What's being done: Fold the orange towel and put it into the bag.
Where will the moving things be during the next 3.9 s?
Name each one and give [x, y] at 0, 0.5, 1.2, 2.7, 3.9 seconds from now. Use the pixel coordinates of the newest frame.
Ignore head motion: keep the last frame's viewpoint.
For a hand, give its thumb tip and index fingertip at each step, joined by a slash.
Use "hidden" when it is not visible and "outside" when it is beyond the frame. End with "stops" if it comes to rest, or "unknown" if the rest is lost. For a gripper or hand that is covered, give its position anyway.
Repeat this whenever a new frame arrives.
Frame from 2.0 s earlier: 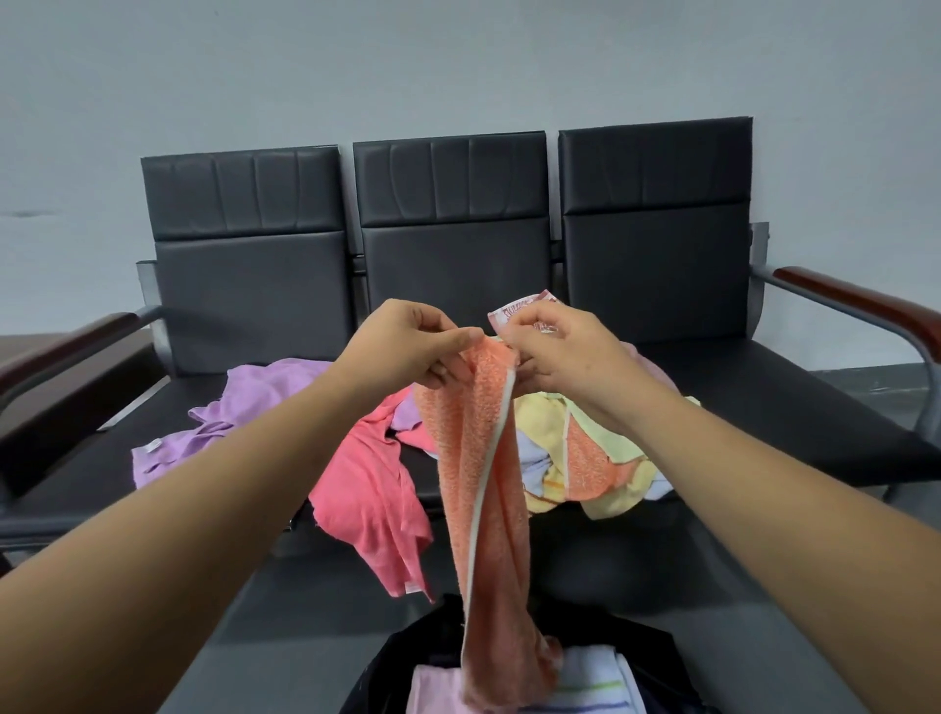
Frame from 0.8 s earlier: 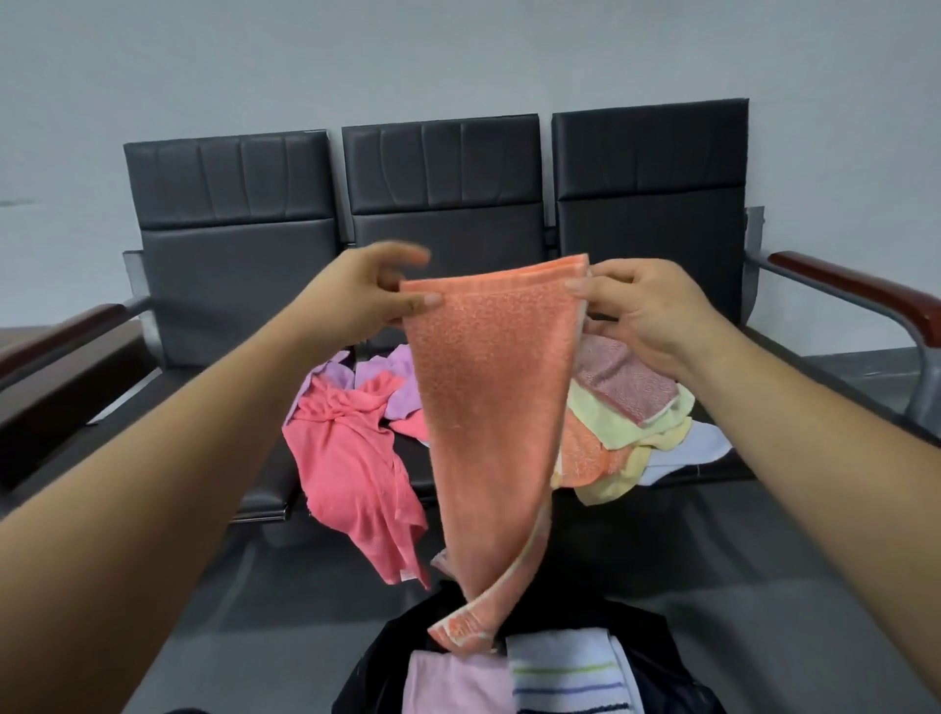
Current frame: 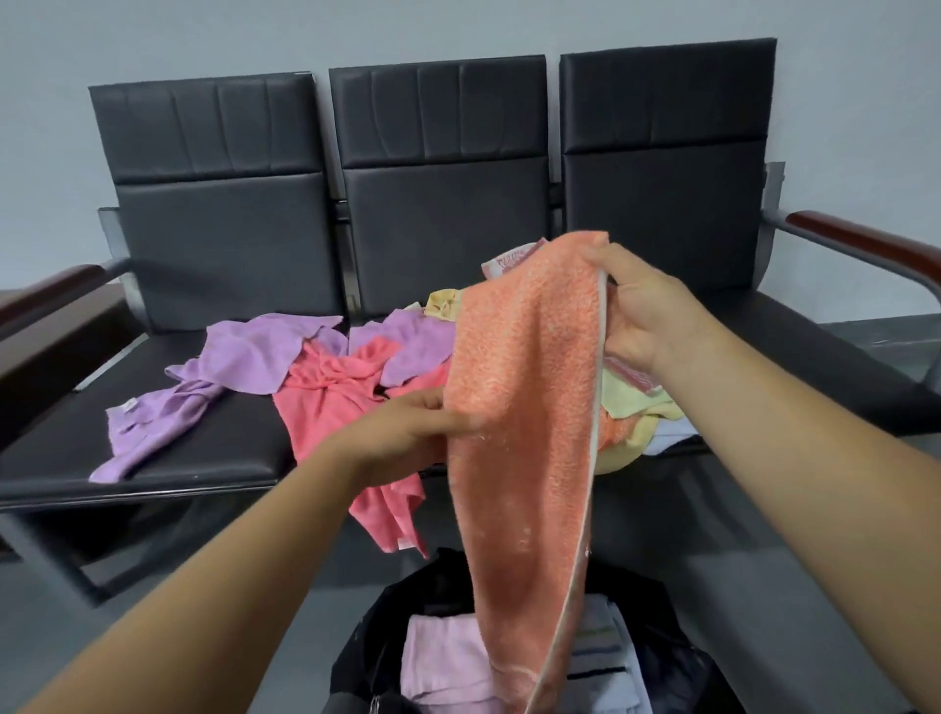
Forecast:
orange towel with leaf pattern: [526, 442] [491, 464] [495, 445] [482, 432] [476, 413]
left hand: [485, 425]/[499, 417] [442, 343]/[482, 347] [437, 359]/[457, 354] [413, 353]/[429, 347] [406, 345]/[408, 347]
right hand: [573, 251]/[562, 257] [530, 383]/[509, 386] [542, 340]/[529, 350] [542, 319]/[521, 316] [545, 331]/[544, 328]

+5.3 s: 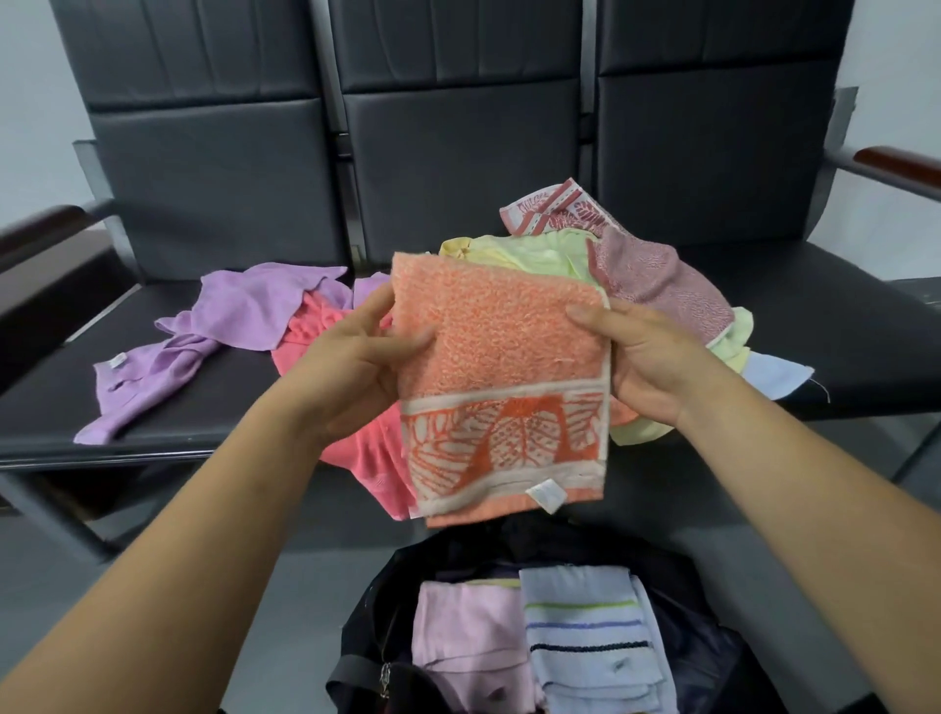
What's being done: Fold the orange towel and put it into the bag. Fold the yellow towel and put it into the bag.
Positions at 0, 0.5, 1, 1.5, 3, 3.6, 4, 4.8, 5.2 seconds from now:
orange towel with leaf pattern: [504, 386] [502, 379] [516, 369] [522, 357] [458, 635] [465, 640] [454, 618] stops
yellow towel with stripes: [478, 252] [478, 252] [478, 252] [478, 252] [478, 252] [478, 252] [478, 252] [545, 270] [607, 277]
left hand: [432, 330]/[445, 293] [447, 356]/[448, 310] [442, 344]/[445, 308] [438, 313]/[441, 286] [421, 642]/[404, 592] [433, 606]/[428, 591] [485, 400]/[491, 404] [493, 336]/[492, 333] [515, 263]/[503, 261]
right hand: [565, 315]/[551, 313] [569, 328]/[554, 318] [583, 310]/[555, 309] [611, 295]/[603, 289] [496, 639]/[510, 591] [500, 598]/[500, 594] [551, 410]/[552, 422] [574, 325]/[578, 341] [572, 244]/[585, 282]

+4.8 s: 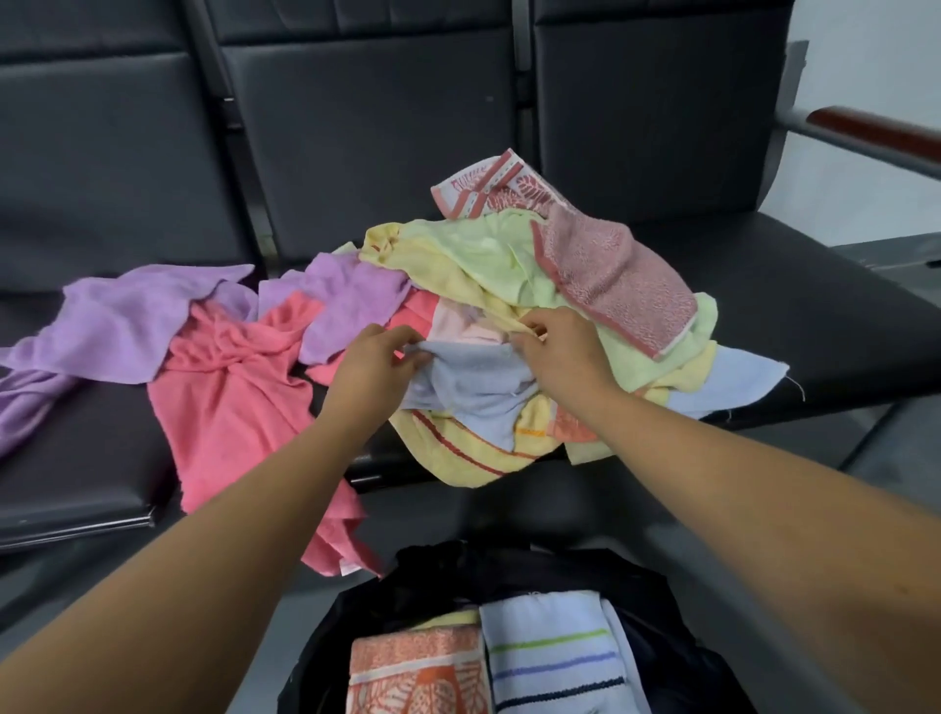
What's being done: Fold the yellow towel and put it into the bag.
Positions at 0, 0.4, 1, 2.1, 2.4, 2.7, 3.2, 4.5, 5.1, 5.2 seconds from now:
yellow towel with stripes: [463, 287] [532, 312] [466, 422] outside [536, 630] [530, 600] [463, 600] [510, 634] [489, 538] [543, 527]
left hand: [422, 353]/[422, 347] [430, 270]/[419, 265] [323, 202]/[334, 213] outside outside/[420, 58] outside/[224, 17] [13, 174]/[18, 205] [394, 434]/[326, 446] [242, 183]/[269, 118] [255, 155]/[284, 107]
right hand: [520, 333]/[526, 353] [502, 244]/[523, 296] [652, 379]/[678, 395] [527, 250]/[514, 281] [605, 37]/[626, 97] [602, 461]/[640, 463] [703, 243]/[710, 247] [635, 40]/[615, 90] [674, 148]/[675, 139] [680, 130]/[670, 68]

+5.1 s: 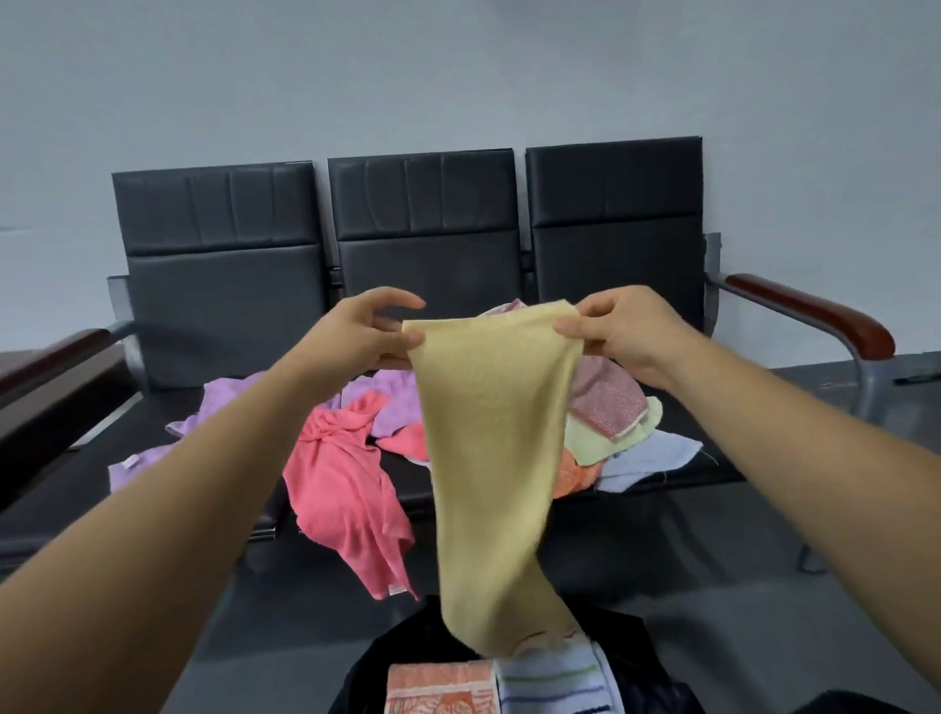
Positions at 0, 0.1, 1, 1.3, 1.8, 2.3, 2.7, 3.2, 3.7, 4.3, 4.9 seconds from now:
yellow towel with stripes: [493, 471] [514, 468] [476, 505] [472, 477] [478, 471] [474, 486] [462, 493] [493, 488] [487, 477] [482, 467] [490, 459]
left hand: [418, 343]/[425, 323] [424, 336]/[430, 320] [464, 424]/[480, 424] [430, 390]/[466, 382] [433, 410]/[443, 381] [418, 392]/[424, 402] [435, 434]/[440, 424] [427, 407]/[422, 431] [434, 413]/[434, 421] [419, 396]/[421, 394] [427, 395]/[424, 399]
right hand: [555, 332]/[557, 329] [556, 327]/[555, 306] [511, 344]/[509, 342] [522, 390]/[488, 424] [504, 417]/[493, 421] [514, 446]/[494, 442] [508, 428]/[510, 429] [515, 419]/[498, 413] [525, 397]/[508, 391] [528, 386]/[509, 380] [531, 384]/[515, 378]

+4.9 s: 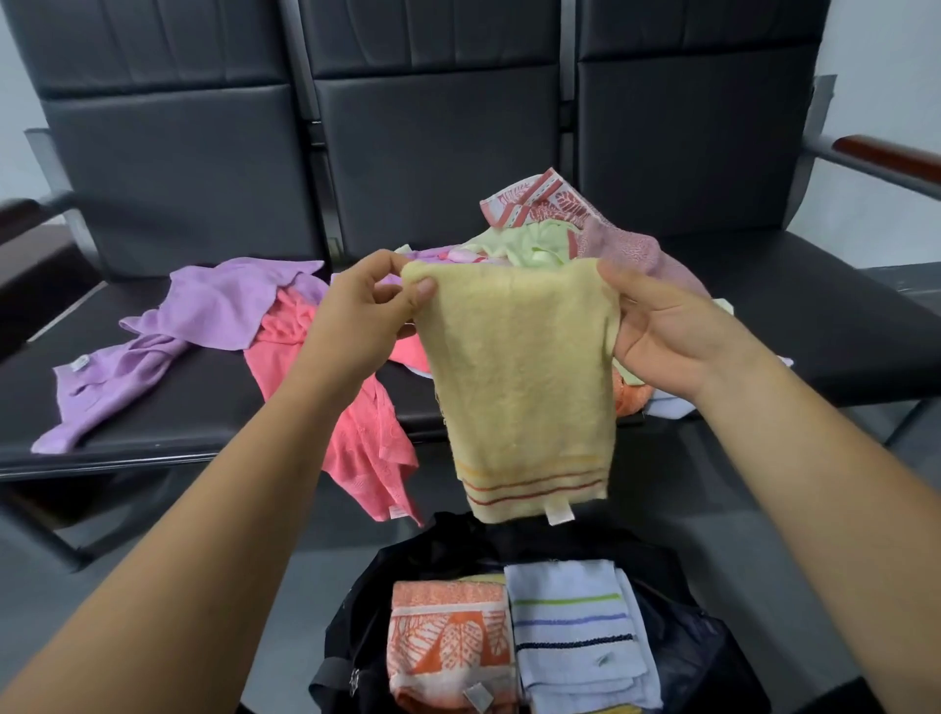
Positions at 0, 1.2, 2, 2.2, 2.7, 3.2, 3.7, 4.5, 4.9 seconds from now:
yellow towel with stripes: [522, 383] [528, 387] [500, 403] [491, 369] [499, 385] [495, 397] [512, 401] [548, 386] [586, 398]
left hand: [431, 286]/[427, 294] [454, 291]/[456, 290] [470, 312]/[479, 302] [449, 287]/[459, 279] [436, 323]/[451, 323] [421, 304]/[442, 316] [426, 320]/[442, 331] [473, 360]/[479, 336] [500, 339]/[507, 328]
right hand: [592, 272]/[565, 264] [565, 294]/[566, 272] [569, 302]/[547, 297] [546, 331]/[513, 350] [556, 315]/[545, 308] [548, 326]/[537, 311] [565, 325]/[544, 316] [612, 327]/[606, 315] [652, 348]/[659, 320]

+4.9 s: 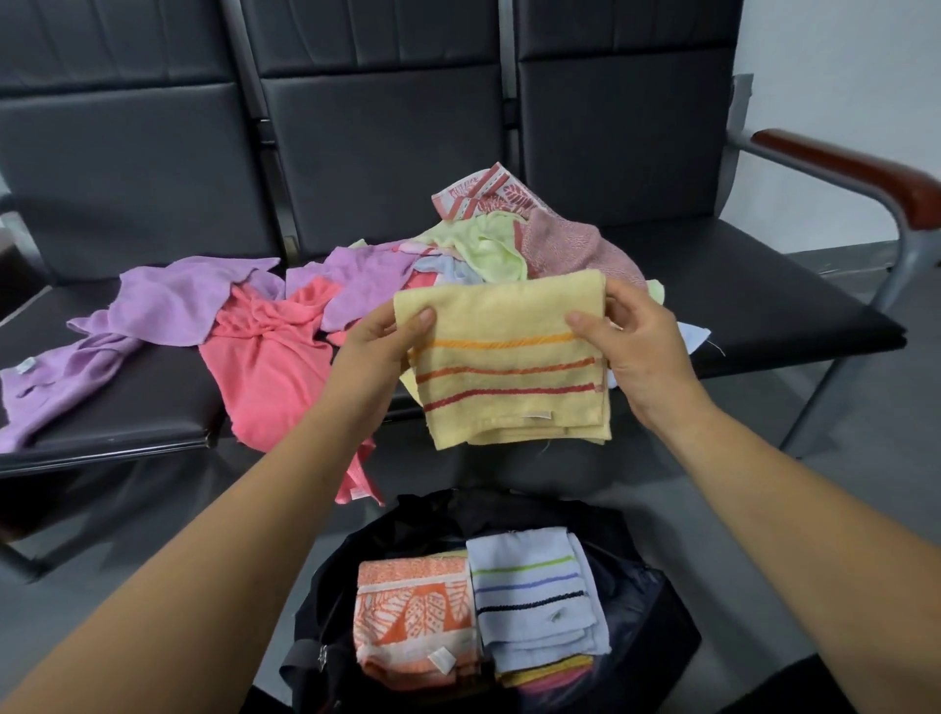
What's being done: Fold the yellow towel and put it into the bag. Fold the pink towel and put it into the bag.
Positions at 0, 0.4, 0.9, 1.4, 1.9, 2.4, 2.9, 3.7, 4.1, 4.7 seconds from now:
yellow towel with stripes: [509, 361] [527, 464] [524, 589] [521, 560] stops
bright pink towel: [421, 280] [421, 280] [421, 280] [421, 280] [401, 300] [397, 284] [393, 237] [437, 300] [449, 418] [498, 449]
left hand: [432, 313]/[441, 304] [480, 438]/[476, 405] [485, 566]/[464, 554] [455, 393]/[459, 396] [409, 313]/[388, 301] [386, 267]/[380, 275] [374, 162]/[363, 175] [340, 68]/[325, 90] [343, 258]/[354, 292] [430, 230]/[449, 267]
right hand: [565, 314]/[569, 289] [567, 428]/[563, 408] [563, 560]/[573, 542] [497, 393]/[492, 400] [485, 299]/[499, 276] [490, 280]/[487, 280] [422, 211]/[425, 219] [453, 77]/[414, 93] [532, 383]/[514, 352] [503, 280]/[538, 239]

